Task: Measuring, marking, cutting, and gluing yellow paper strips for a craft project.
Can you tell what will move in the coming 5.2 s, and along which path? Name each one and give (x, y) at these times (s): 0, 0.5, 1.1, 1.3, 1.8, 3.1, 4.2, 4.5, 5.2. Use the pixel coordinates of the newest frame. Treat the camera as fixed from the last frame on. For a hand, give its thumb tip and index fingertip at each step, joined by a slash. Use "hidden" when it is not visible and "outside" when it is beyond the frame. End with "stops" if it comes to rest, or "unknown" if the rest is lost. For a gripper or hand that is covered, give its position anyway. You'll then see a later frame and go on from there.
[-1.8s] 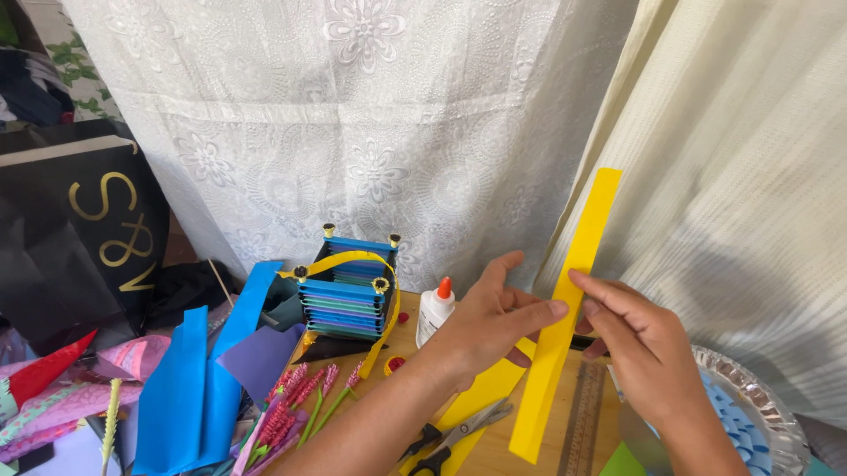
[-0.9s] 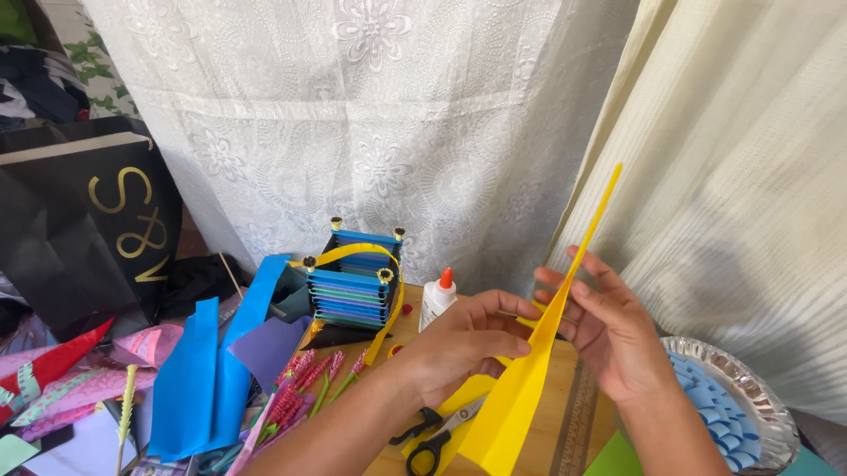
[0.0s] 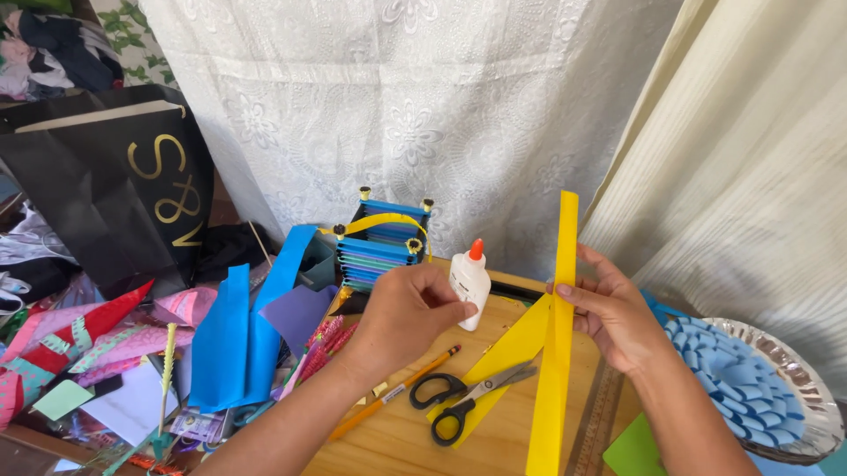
folded yellow paper strip: (561, 317) (571, 333) (576, 306) (572, 305) (582, 315) (580, 329) (606, 332) (617, 332) (641, 334)
white glue bottle with orange tip: (468, 286) (468, 286) (468, 286) (468, 286) (468, 286) (468, 286) (482, 288) (494, 299) (505, 160)
left hand: (463, 307)/(458, 303) (474, 276)/(474, 270) (528, 274)/(536, 280) (568, 296)/(553, 312) (558, 319)/(553, 337) (491, 258)/(485, 232) (483, 309)/(473, 261) (493, 331)/(492, 290) (475, 194)/(458, 160)
right hand: (561, 288)/(569, 247) (558, 295)/(548, 250) (573, 289)/(573, 267) (571, 288)/(558, 268) (584, 286)/(572, 263) (580, 277)/(560, 260) (584, 276)/(570, 255) (588, 272)/(574, 252) (616, 261)/(595, 241)

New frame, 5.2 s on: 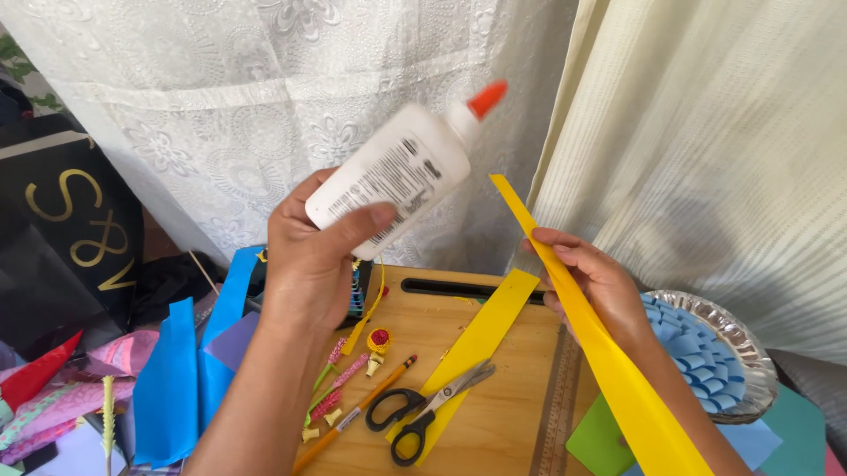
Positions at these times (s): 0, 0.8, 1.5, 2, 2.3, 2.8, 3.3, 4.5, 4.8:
folded yellow paper strip: (586, 323) (580, 326) (611, 408) (616, 417) (611, 411) (601, 399) (603, 399) (578, 367) (569, 358)
white glue bottle with orange tip: (400, 175) (482, 261) (542, 313) (544, 320) (539, 317) (528, 307) (525, 302) (504, 283) (493, 276)
left hand: (391, 208)/(370, 173) (484, 252)/(480, 236) (558, 330)/(557, 296) (563, 338)/(563, 287) (561, 335)/(556, 293) (550, 324)/(544, 278) (548, 321)/(538, 281) (527, 302)/(509, 252) (517, 291)/(497, 247)
right hand: (555, 252)/(534, 234) (546, 257)/(532, 235) (544, 271)/(537, 261) (564, 339)/(555, 327) (574, 363)/(565, 349) (575, 370)/(566, 355) (572, 369)/(562, 353) (525, 280)/(515, 265) (521, 280)/(511, 265)

